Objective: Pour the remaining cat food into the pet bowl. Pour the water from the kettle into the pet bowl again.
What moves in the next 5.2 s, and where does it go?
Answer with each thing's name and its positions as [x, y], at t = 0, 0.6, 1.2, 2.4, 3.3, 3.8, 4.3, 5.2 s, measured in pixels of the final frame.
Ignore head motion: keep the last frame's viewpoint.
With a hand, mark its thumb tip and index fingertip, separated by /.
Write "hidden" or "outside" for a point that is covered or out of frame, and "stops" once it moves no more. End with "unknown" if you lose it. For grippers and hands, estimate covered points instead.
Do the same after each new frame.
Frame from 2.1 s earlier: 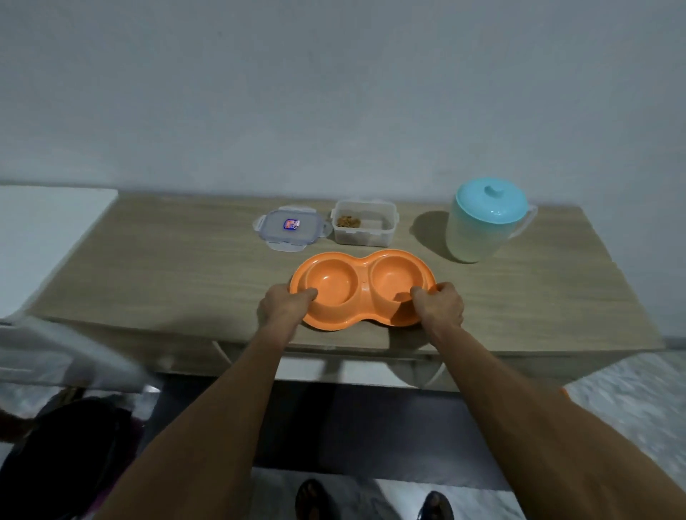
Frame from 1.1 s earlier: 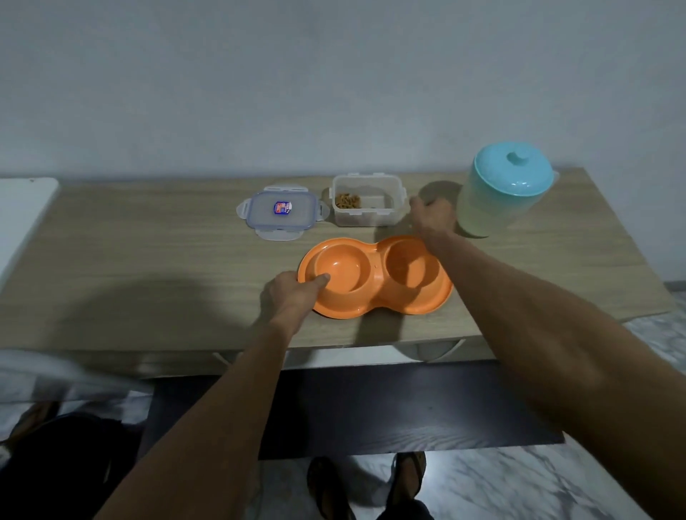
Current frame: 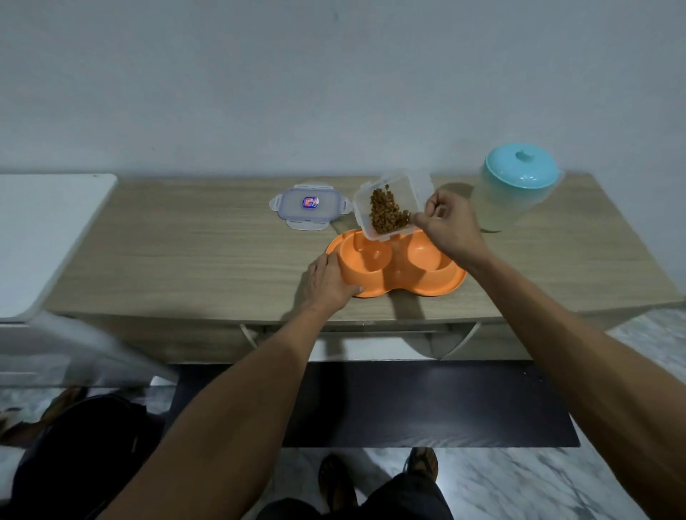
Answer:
clear plastic food box: [392, 205] [372, 229] [369, 245] [397, 192] [392, 199] stops
pitcher with turquoise lid: [514, 185] [514, 185] [514, 185] [514, 185] [514, 185] [514, 185] [512, 185] [504, 200]
left hand: [365, 288]/[335, 256] [362, 289]/[334, 255] [363, 291]/[336, 253] [362, 289]/[335, 257] [371, 281]/[336, 242] [441, 276]/[399, 231] [443, 277]/[398, 241] [444, 280]/[402, 239]
right hand: [414, 216]/[427, 217] [392, 259]/[402, 251] [400, 275]/[399, 262] [426, 191]/[429, 195] [473, 220]/[470, 225] [576, 192]/[562, 202] [553, 156]/[538, 178] [531, 167]/[550, 171]

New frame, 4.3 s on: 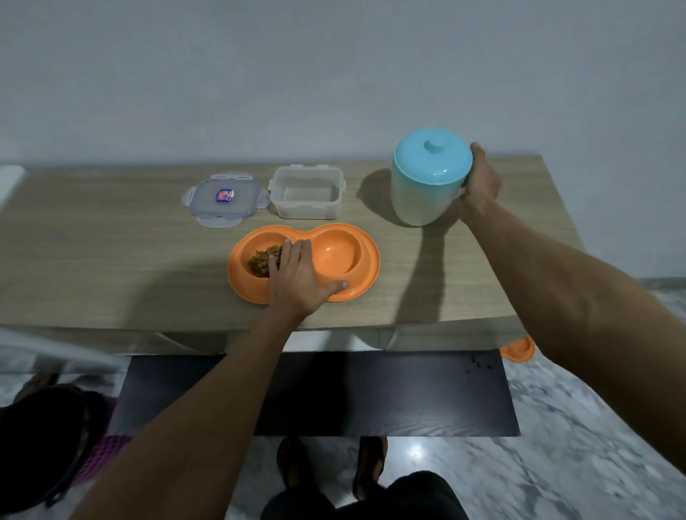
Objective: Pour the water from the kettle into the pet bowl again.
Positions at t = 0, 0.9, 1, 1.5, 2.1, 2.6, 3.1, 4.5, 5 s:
pitcher with turquoise lid: [429, 177] [401, 200] [395, 201] [387, 204] [388, 205] [387, 202] [389, 201] [396, 196] [399, 182]
right hand: [472, 144]/[461, 168] [434, 160]/[448, 167] [426, 161]/[442, 168] [411, 162]/[425, 168] [410, 160]/[422, 169] [409, 158]/[421, 165] [410, 157]/[423, 164] [429, 165]/[444, 167] [432, 168]/[435, 166]

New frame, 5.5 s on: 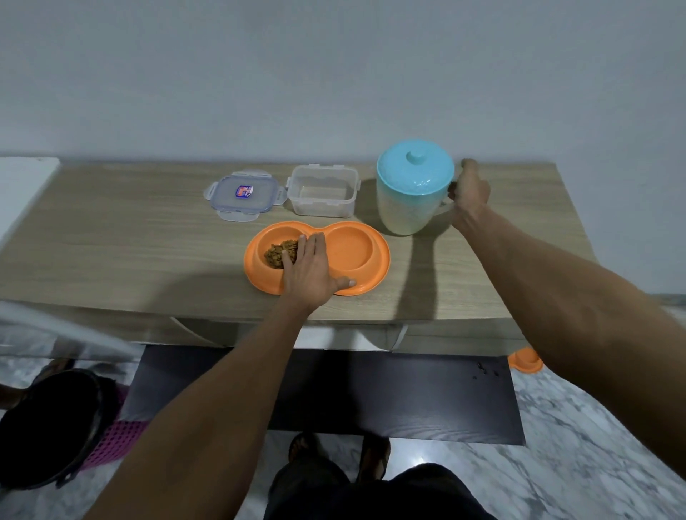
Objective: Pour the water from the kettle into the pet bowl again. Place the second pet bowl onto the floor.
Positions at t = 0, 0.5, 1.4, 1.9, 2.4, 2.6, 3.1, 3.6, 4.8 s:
orange double pet bowl: [316, 258] [316, 258] [341, 270] [517, 319] outside outside outside outside [596, 366]
left hand: [356, 278]/[320, 232] [282, 240]/[250, 237] [295, 254]/[283, 266] [456, 288]/[430, 285] outside/[652, 357] outside outside [660, 331]/[635, 338] [567, 366]/[569, 368]
right hand: [461, 163]/[451, 179] [411, 225]/[419, 238] [394, 270]/[413, 282] [602, 341]/[619, 363] outside outside outside outside [620, 371]/[626, 372]

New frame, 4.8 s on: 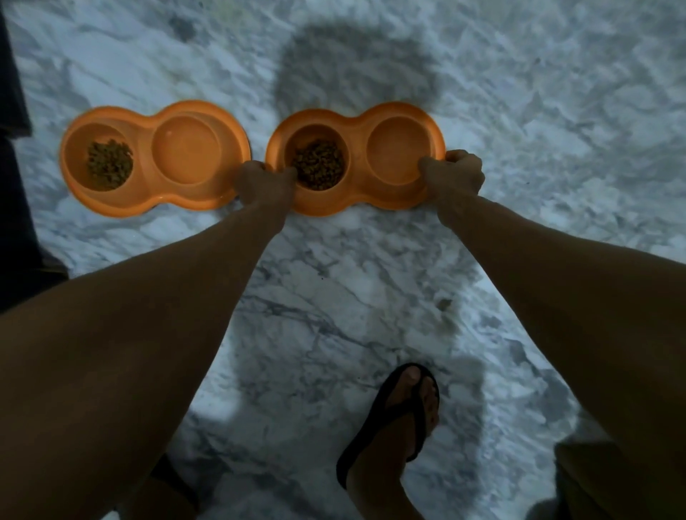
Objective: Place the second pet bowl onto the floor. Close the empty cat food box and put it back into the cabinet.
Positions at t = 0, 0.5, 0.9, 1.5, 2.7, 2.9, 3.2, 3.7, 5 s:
left hand: [295, 171]/[280, 179] [247, 116]/[210, 140] unknown
right hand: [425, 159]/[437, 158] [440, 102]/[454, 120] unknown

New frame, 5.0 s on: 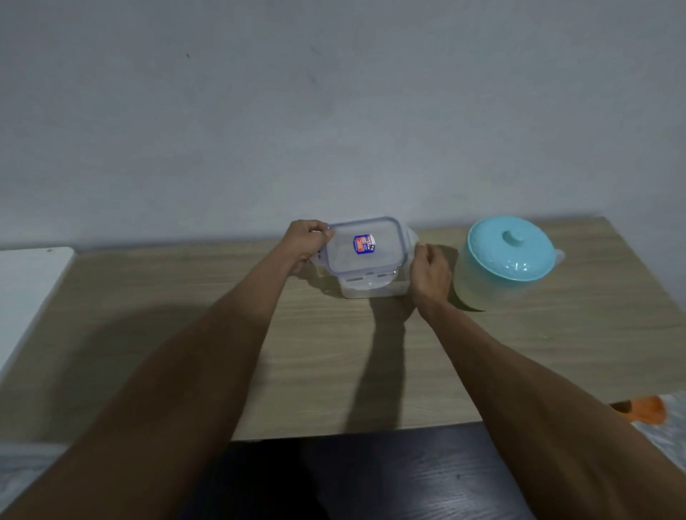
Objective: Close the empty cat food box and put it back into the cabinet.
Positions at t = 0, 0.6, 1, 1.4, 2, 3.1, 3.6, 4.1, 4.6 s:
clear plastic food box: [373, 273] [377, 276] [373, 273] [367, 275] [367, 275] [374, 272] [374, 272] [378, 302] [358, 473]
blue-rimmed clip lid with sticker: [364, 246] [375, 259] [375, 259] [369, 260] [370, 260] [373, 259] [373, 259] [377, 285] [359, 439]
left hand: [331, 233]/[332, 236] [345, 245]/[343, 244] [361, 267]/[346, 262] [364, 268]/[346, 258] [360, 269]/[342, 258] [360, 268]/[330, 267] [355, 268]/[347, 284] [353, 292]/[346, 306] [317, 452]/[305, 473]
right hand: [423, 247]/[418, 251] [416, 263]/[418, 258] [365, 280]/[384, 229] [376, 298]/[365, 233] [375, 297]/[364, 234] [400, 259]/[404, 264] [399, 261]/[400, 265] [401, 289]/[405, 290] [393, 449]/[400, 448]

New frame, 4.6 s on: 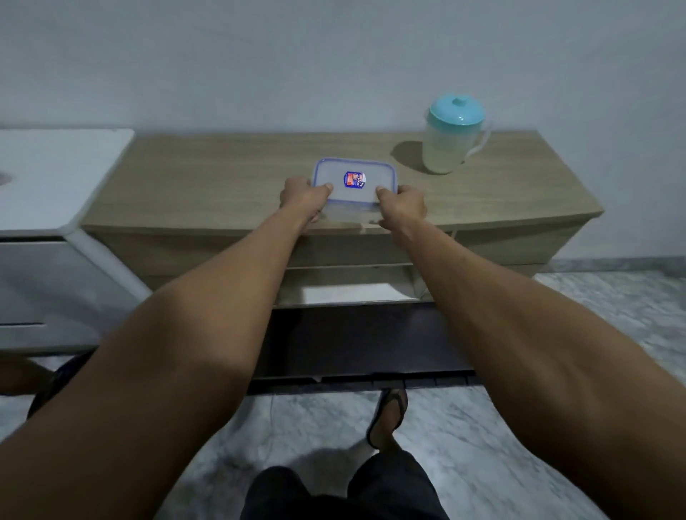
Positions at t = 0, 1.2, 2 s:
clear plastic food box: [354, 193] [309, 253] [302, 251]
blue-rimmed clip lid with sticker: [355, 181] [309, 244] [301, 243]
left hand: [330, 184]/[323, 192] [292, 251]/[275, 248] [282, 252]/[275, 254]
right hand: [375, 185]/[379, 195] [328, 248]/[337, 248] [323, 249]/[328, 250]

